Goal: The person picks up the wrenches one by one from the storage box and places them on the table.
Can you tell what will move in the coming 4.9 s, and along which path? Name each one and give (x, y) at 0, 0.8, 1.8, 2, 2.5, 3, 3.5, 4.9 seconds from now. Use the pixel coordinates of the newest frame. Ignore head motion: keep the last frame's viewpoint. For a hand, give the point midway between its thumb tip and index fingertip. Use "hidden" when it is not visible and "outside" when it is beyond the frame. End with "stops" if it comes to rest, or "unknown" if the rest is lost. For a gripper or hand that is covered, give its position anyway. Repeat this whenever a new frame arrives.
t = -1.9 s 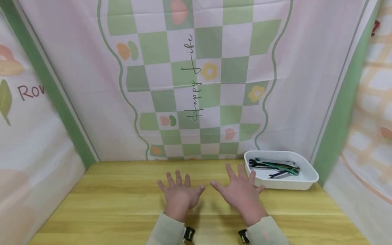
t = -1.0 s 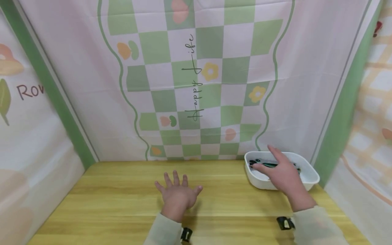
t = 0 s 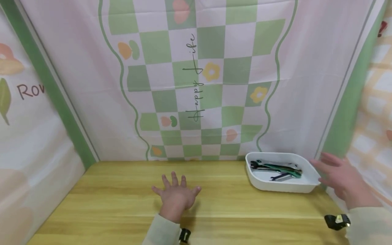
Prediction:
white plastic storage box: (283, 173) (283, 173) (283, 173) (283, 173) (283, 173) (281, 173) (277, 174) (259, 179)
large silver open-end wrench: (277, 163) (277, 163) (277, 163) (277, 163) (277, 164) (275, 164) (272, 165) (254, 170)
green wrench: (281, 169) (281, 169) (281, 169) (281, 169) (282, 169) (279, 170) (275, 171) (257, 174)
right hand: (326, 157) (329, 168) (325, 180) (325, 180) (325, 179) (324, 180) (317, 181) (300, 184)

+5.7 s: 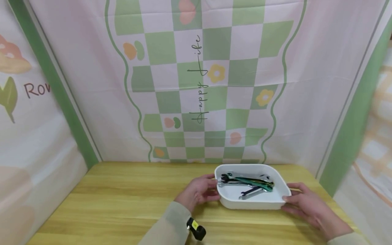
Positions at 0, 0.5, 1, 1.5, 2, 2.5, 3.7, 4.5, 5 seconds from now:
white plastic storage box: (252, 187) (249, 188) (249, 187) (245, 190) (238, 191) (231, 193) (216, 201) (213, 204) (213, 204)
large silver open-end wrench: (248, 176) (245, 176) (245, 176) (242, 178) (237, 180) (231, 181) (217, 187) (214, 190) (214, 191)
green wrench: (252, 182) (248, 183) (248, 183) (245, 185) (239, 187) (232, 187) (218, 194) (215, 198) (215, 198)
left hand: (226, 178) (222, 179) (222, 179) (217, 179) (211, 181) (204, 181) (188, 190) (184, 193) (184, 193)
right hand: (294, 192) (289, 192) (285, 182) (282, 183) (276, 183) (269, 184) (256, 190) (253, 194) (253, 194)

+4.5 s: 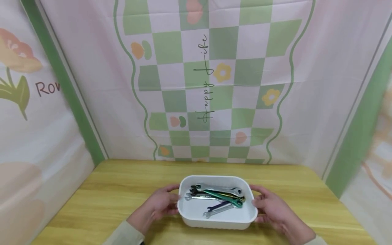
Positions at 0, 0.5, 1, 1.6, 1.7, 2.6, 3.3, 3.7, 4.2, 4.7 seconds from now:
right hand: (258, 194) (258, 194) (258, 193) (258, 193) (258, 193) (254, 190) (254, 190) (255, 190) (262, 170) (255, 159)

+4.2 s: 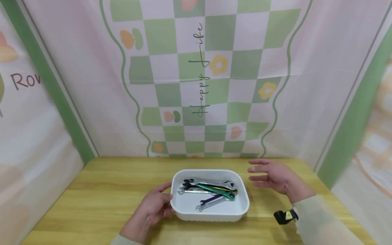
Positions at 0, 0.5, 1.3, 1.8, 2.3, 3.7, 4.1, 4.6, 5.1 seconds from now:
right hand: (258, 165) (251, 155) (222, 166) (215, 174) (213, 177) (213, 185) (214, 185) (213, 183) (213, 175)

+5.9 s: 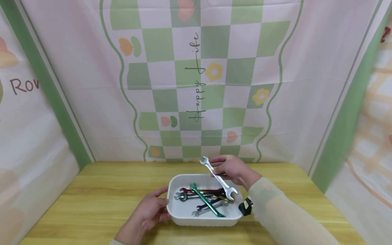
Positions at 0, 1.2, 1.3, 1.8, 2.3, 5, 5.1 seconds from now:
large silver open-end wrench: (219, 178) (259, 194) (262, 197) (276, 206) (293, 214) (325, 217) (324, 216)
right hand: (219, 167) (261, 182) (265, 185) (279, 194) (294, 201) (323, 195) unknown

